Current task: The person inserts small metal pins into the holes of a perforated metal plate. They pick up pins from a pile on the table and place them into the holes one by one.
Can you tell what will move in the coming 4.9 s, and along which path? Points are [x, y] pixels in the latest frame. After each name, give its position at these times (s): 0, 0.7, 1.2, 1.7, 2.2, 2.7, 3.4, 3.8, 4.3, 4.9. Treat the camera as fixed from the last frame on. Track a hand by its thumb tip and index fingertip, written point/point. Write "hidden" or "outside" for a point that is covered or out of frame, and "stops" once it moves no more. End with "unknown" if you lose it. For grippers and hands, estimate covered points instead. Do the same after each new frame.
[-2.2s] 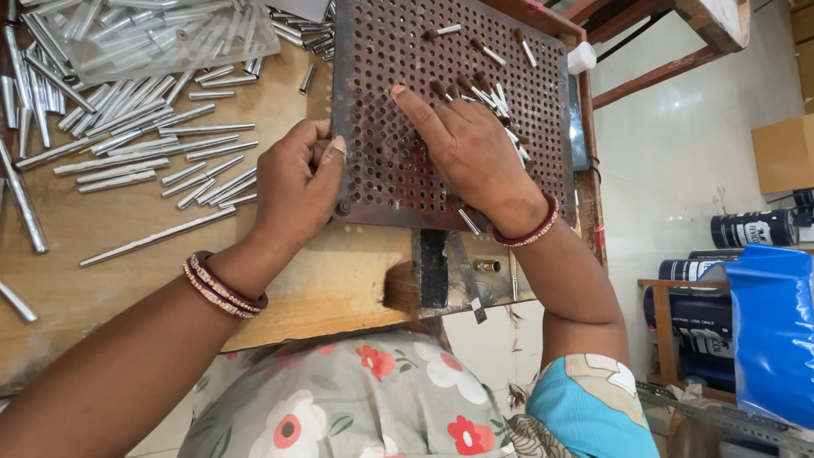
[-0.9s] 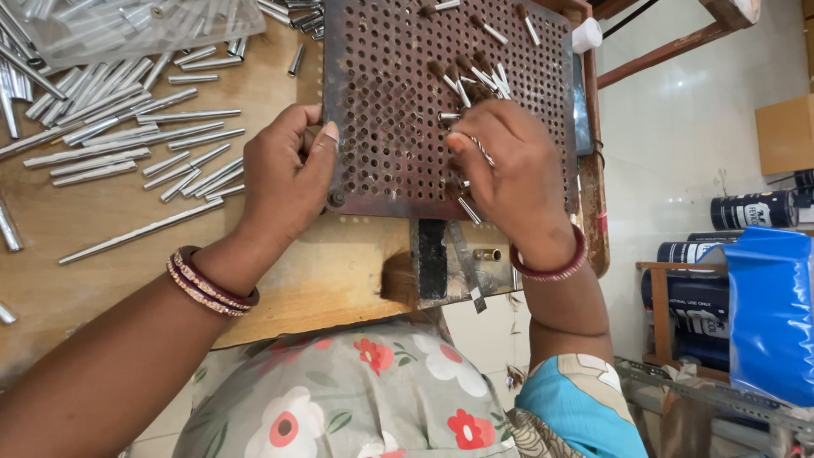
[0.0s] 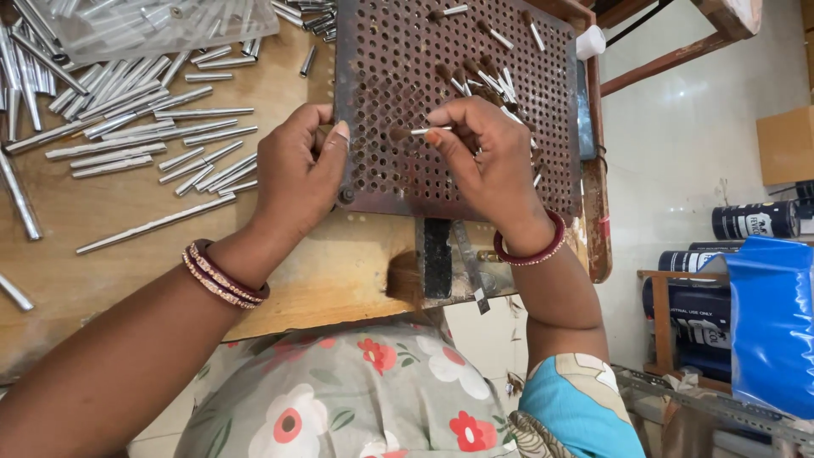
silver pin with brown bristles: hidden hidden hidden [486, 190] [476, 152] [443, 155] hidden hidden hidden hidden
silver pin with brown bristles: hidden hidden hidden hidden [452, 171] [452, 171] [452, 163] [452, 158] [428, 158] [411, 143]
right hand: [433, 126]/[438, 119] [379, 138]/[423, 119] [440, 112]/[459, 110] [492, 197]/[498, 190] [480, 157]/[487, 154] [458, 147]/[465, 143] [432, 161]/[440, 130] [465, 148]/[461, 133] [444, 152]/[453, 148] [430, 143]/[433, 129]

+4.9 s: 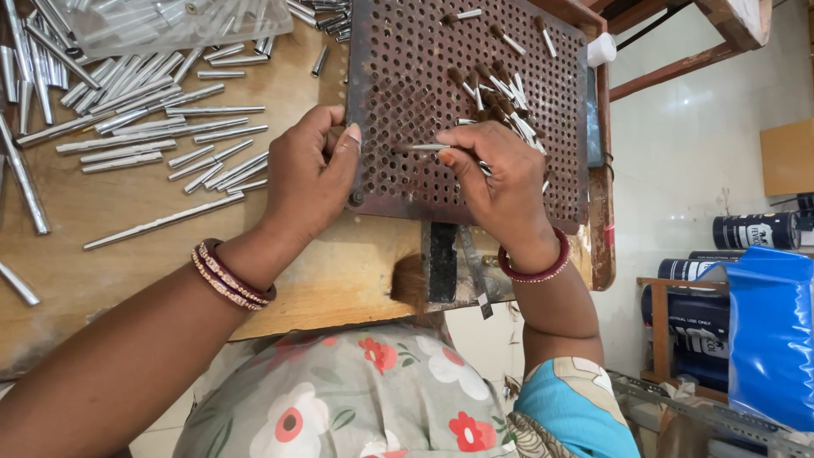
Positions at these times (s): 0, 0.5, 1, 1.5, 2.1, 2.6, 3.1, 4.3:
silver pin with brown bristles: hidden hidden hidden [471, 176] [440, 158] hidden hidden hidden
right hand: [442, 147]/[446, 134] [407, 137]/[436, 136] [507, 184]/[513, 171] [475, 179]/[486, 174] [456, 152]/[464, 146] [438, 133]/[465, 130] [485, 150]/[490, 145] [396, 131]/[444, 138]

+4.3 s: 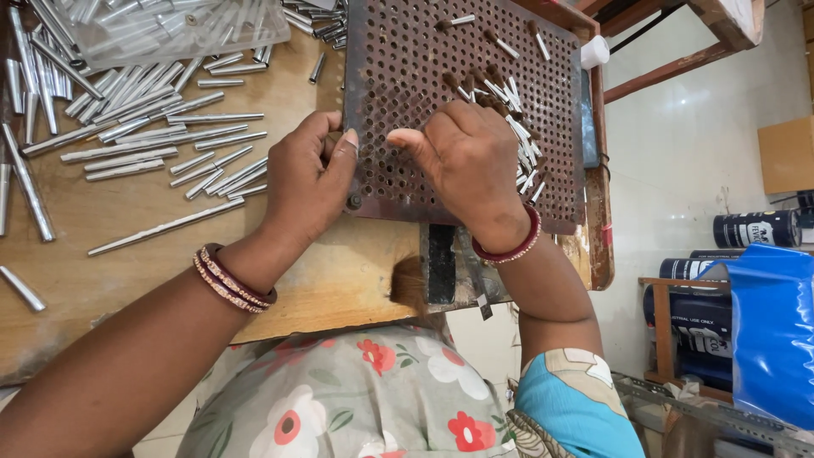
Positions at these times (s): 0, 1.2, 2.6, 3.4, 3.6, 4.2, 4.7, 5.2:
silver pin with brown bristles: hidden hidden [476, 176] [439, 179] [425, 173] hidden hidden hidden
silver pin with brown bristles: hidden hidden hidden hidden hidden hidden [463, 163] [423, 191]
right hand: [390, 136]/[437, 142] [432, 159]/[444, 154] [484, 176]/[488, 164] [452, 172]/[456, 167] [434, 176]/[439, 167] [378, 179]/[419, 163] [461, 175]/[460, 150] [443, 191]/[446, 176]

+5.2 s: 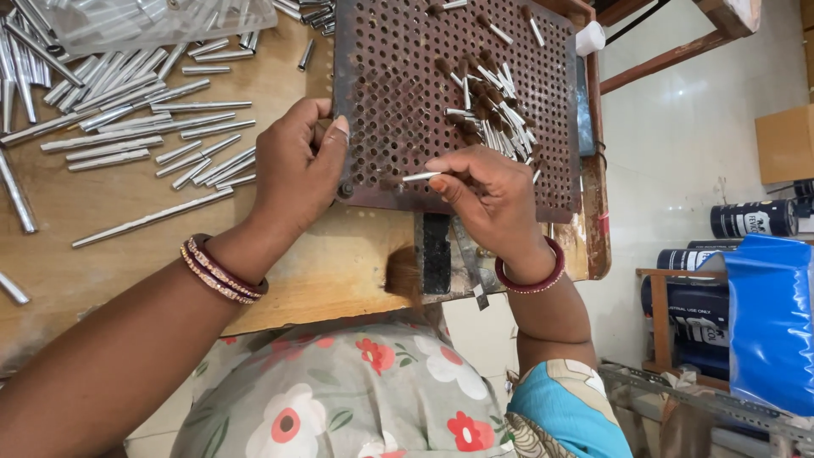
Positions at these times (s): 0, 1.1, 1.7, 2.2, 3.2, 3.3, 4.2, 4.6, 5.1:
silver pin with brown bristles: hidden [500, 170] [446, 143] [414, 146] hidden hidden hidden hidden hidden
right hand: [435, 177]/[438, 162] [511, 174]/[510, 156] [463, 145]/[464, 134] [428, 140]/[438, 134] [473, 175]/[475, 168] [472, 175]/[477, 170] [398, 146]/[446, 148] [389, 139]/[430, 137] [409, 128]/[432, 124]

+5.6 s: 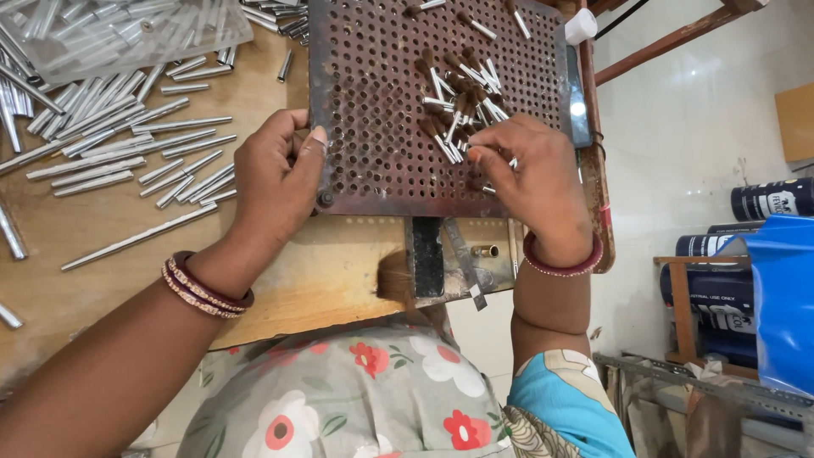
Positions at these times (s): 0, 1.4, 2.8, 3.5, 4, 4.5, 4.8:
silver pin with brown bristles: hidden hidden hidden [425, 150] [396, 165] hidden hidden
right hand: [476, 146]/[476, 132] [420, 157]/[438, 146] [460, 159]/[473, 154] [431, 153]/[426, 129] [410, 159]/[421, 148] [368, 162]/[411, 148] [449, 154]/[460, 152]

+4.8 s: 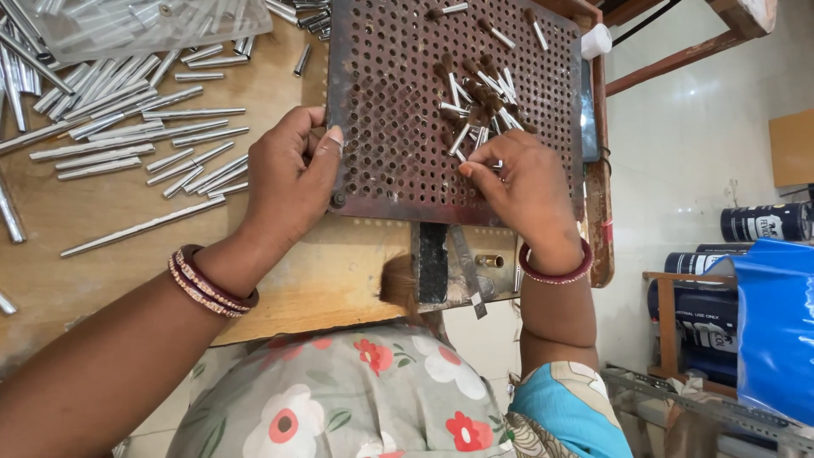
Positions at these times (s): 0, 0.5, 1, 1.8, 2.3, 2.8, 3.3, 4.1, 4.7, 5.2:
silver pin with brown bristles: [463, 159] [452, 174] [429, 186] hidden hidden hidden hidden hidden hidden hidden
silver pin with brown bristles: hidden hidden [425, 106] [439, 133] [477, 118] [425, 179] [411, 184] hidden hidden hidden
silver pin with brown bristles: hidden hidden hidden hidden hidden hidden hidden hidden [509, 188] [419, 195]
right hand: [466, 164]/[477, 162] [467, 168]/[474, 166] [442, 179]/[455, 176] [444, 134]/[445, 123] [483, 120]/[494, 119] [443, 178]/[446, 167] [426, 179]/[436, 167] [480, 139]/[486, 132] [509, 192]/[518, 192] [433, 194]/[442, 186]

